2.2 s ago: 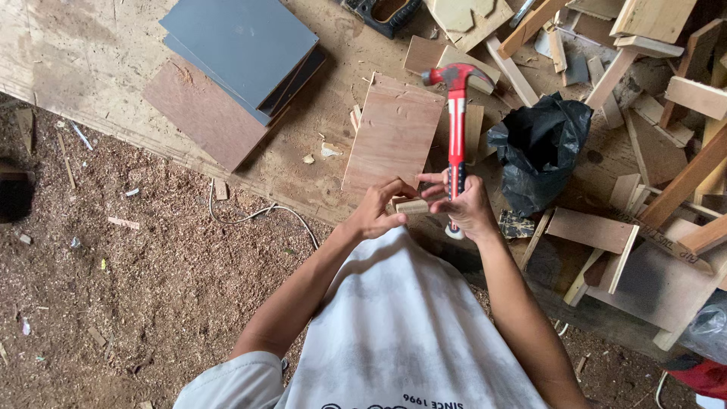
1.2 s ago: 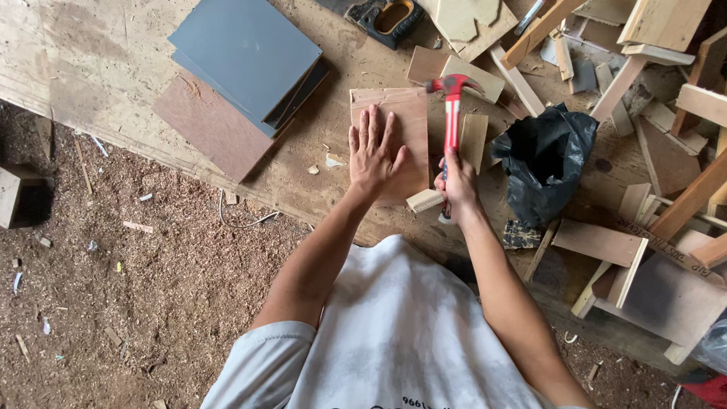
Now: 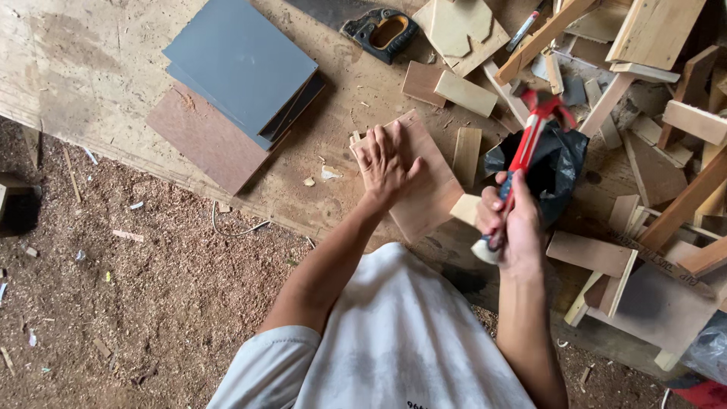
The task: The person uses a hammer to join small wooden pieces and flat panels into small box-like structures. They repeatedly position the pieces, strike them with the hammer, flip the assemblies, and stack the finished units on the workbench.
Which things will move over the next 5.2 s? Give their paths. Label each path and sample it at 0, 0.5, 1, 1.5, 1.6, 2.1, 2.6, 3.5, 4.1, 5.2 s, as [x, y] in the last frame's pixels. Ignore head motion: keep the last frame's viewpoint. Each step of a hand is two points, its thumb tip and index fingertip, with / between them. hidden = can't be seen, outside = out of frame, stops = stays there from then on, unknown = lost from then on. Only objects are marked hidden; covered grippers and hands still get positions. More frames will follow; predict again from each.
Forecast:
red claw hammer: [519, 165] [467, 165] [462, 163] [438, 158] [437, 157] [476, 154] [449, 156] [425, 167] [495, 168] [463, 165]
plywood panel with gray back and attached wooden leg: [410, 176] [415, 170] [413, 170] [415, 168] [415, 167] [414, 168] [414, 170] [407, 170] [381, 153] [385, 157]
left hand: [421, 157]/[394, 123] [425, 157]/[399, 118] [422, 156]/[397, 118] [422, 157]/[397, 119] [423, 157]/[398, 119] [419, 159]/[396, 119] [419, 160]/[396, 120] [415, 161]/[391, 121] [404, 149]/[371, 107] [411, 171]/[409, 127]
right hand: [525, 173]/[504, 181] [462, 169]/[447, 182] [451, 173]/[438, 186] [439, 172]/[430, 187] [433, 172]/[425, 187] [454, 172]/[442, 183] [439, 170]/[431, 186] [420, 179]/[416, 195] [483, 204]/[469, 208] [461, 184]/[468, 196]

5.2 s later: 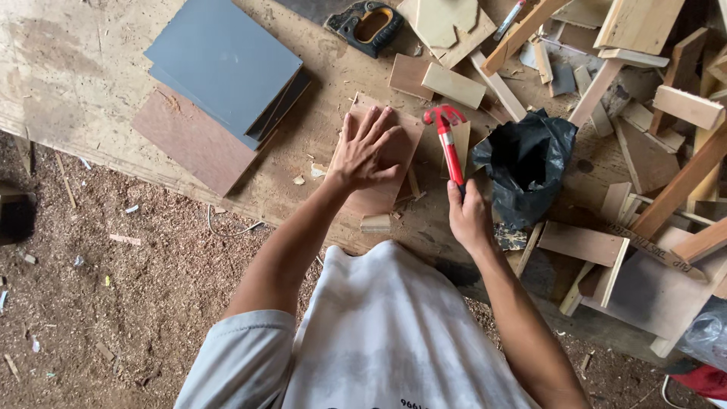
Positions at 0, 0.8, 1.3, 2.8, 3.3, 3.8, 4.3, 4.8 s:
red claw hammer: [453, 162] [520, 154] [526, 151] [435, 167] [461, 191] [455, 196] [459, 196] [459, 184]
plywood panel with gray back and attached wooden leg: [375, 157] [377, 157] [377, 155] [377, 153] [369, 149] [358, 57] [370, 147] [375, 154]
left hand: [402, 170]/[398, 125] [403, 172]/[399, 124] [404, 172]/[400, 124] [399, 167]/[399, 122] [368, 146]/[316, 131] [347, 118]/[339, 115] [386, 178]/[395, 156] [394, 147]/[372, 106]
right hand: [452, 182]/[460, 194] [488, 187]/[481, 184] [489, 188]/[485, 187] [437, 186]/[444, 195] [452, 201]/[449, 216] [448, 206]/[443, 219] [451, 207]/[447, 219] [458, 209]/[465, 187]

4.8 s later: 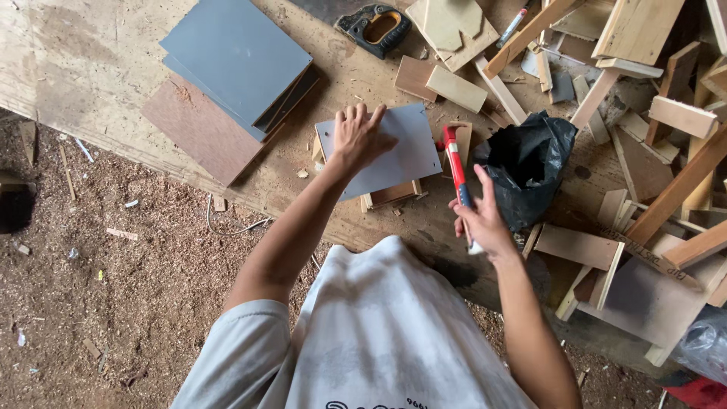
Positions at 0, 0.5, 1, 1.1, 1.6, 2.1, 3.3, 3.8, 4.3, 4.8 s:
red claw hammer: [460, 182] [464, 175] [488, 128] [469, 122] [438, 95] [439, 115] [438, 134] [436, 142] [431, 144] [430, 140]
plywood panel with gray back and attached wooden leg: [379, 151] [379, 168] [380, 167] [379, 165] [381, 166] [380, 174] [375, 185] [375, 184] stops
left hand: [398, 145]/[379, 104] [386, 137]/[359, 138] [385, 141]/[388, 119] [387, 142]/[388, 118] [388, 142]/[387, 115] [384, 120]/[370, 149] [396, 110]/[388, 135] [389, 112]/[388, 138] [392, 111]/[389, 134] [387, 107]/[387, 131]
right hand: [458, 207]/[465, 185] [450, 192]/[462, 183] [507, 74]/[514, 99] [479, 65]/[490, 88] [458, 27]/[467, 50] [468, 77]/[464, 104] [465, 86]/[467, 115] [456, 121]/[466, 145] [450, 132]/[456, 149] [456, 118]/[464, 140]

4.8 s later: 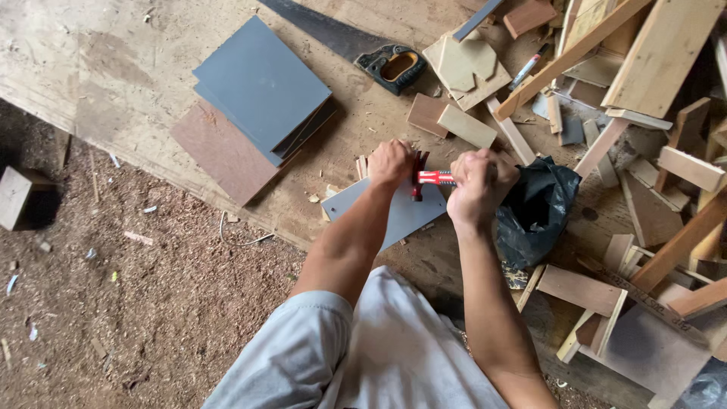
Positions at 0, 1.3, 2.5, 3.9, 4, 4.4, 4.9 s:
red claw hammer: [442, 178] [456, 139] [482, 148] [489, 205] [480, 214] [461, 222] [462, 212]
plywood panel with gray back and attached wooden leg: [385, 204] [396, 202] [398, 188] [400, 110] [405, 148] [405, 191] [412, 180]
left hand: [403, 137]/[401, 159] [424, 147]/[415, 156] [407, 127]/[404, 141] [379, 146]/[356, 149] [381, 172]/[375, 173] [386, 219]/[393, 202] [347, 192]/[335, 141]
right hand: [469, 160]/[475, 182] [442, 116]/[444, 135] [519, 123]/[515, 154] [509, 226]/[510, 211] [495, 250]/[497, 227] [463, 227]/[459, 241] [442, 230]/[449, 233]

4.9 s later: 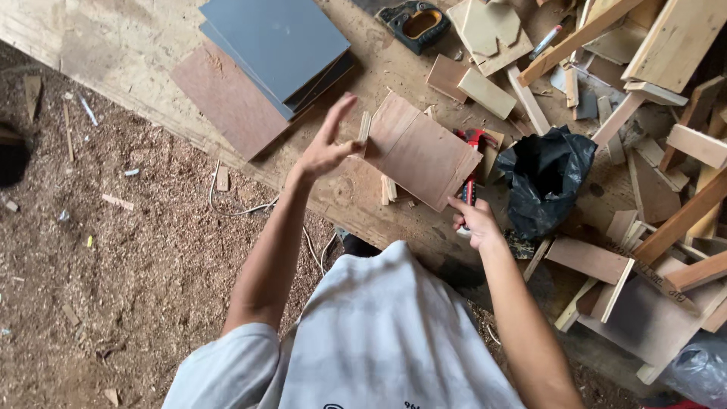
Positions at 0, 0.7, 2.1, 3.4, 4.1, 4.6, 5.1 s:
red claw hammer: [469, 185] [497, 167] [499, 168] [529, 131] [645, 144] [662, 117] [491, 160]
plywood panel with gray back and attached wooden leg: [420, 151] [428, 156] [436, 165] [420, 96] [404, 80] [404, 91] [408, 84]
left hand: [363, 154]/[351, 101] [390, 152]/[372, 131] [449, 197]/[437, 189] [410, 106]/[417, 125] [402, 82]/[404, 110] [413, 96]/[409, 118] [393, 86]/[400, 104]
right hand: [448, 202]/[455, 206] [472, 190]/[484, 186] [489, 192]/[484, 198] [524, 163]/[510, 171] [574, 166]/[554, 162] [590, 140]/[556, 157] [480, 187]/[476, 207]

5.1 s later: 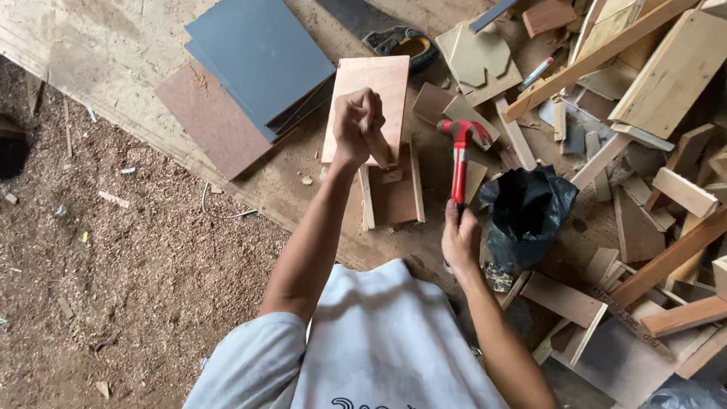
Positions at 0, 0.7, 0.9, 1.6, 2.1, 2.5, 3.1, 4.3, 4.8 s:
red claw hammer: [459, 182] [432, 195] [428, 198] [436, 187] [465, 172] [490, 153] [458, 181] [428, 190] [428, 190]
plywood panel with gray back and attached wooden leg: [368, 109] [362, 126] [356, 124] [386, 111] [410, 102] [364, 115] [355, 121] [336, 196] [346, 187]
left hand: [351, 111]/[362, 128] [402, 176]/[391, 161] [372, 165]/[372, 160] [409, 193]/[398, 184] [419, 175]/[410, 171] [346, 119]/[345, 118] [391, 162]/[391, 116] [325, 130]/[324, 111] [350, 120]/[333, 110]
right hand: [447, 209]/[445, 228] [427, 215]/[431, 233] [423, 216]/[429, 235] [434, 201]/[442, 194] [437, 208]/[448, 223] [479, 179]/[469, 201] [446, 198]/[451, 215] [351, 180]/[366, 168] [354, 187]/[372, 167]

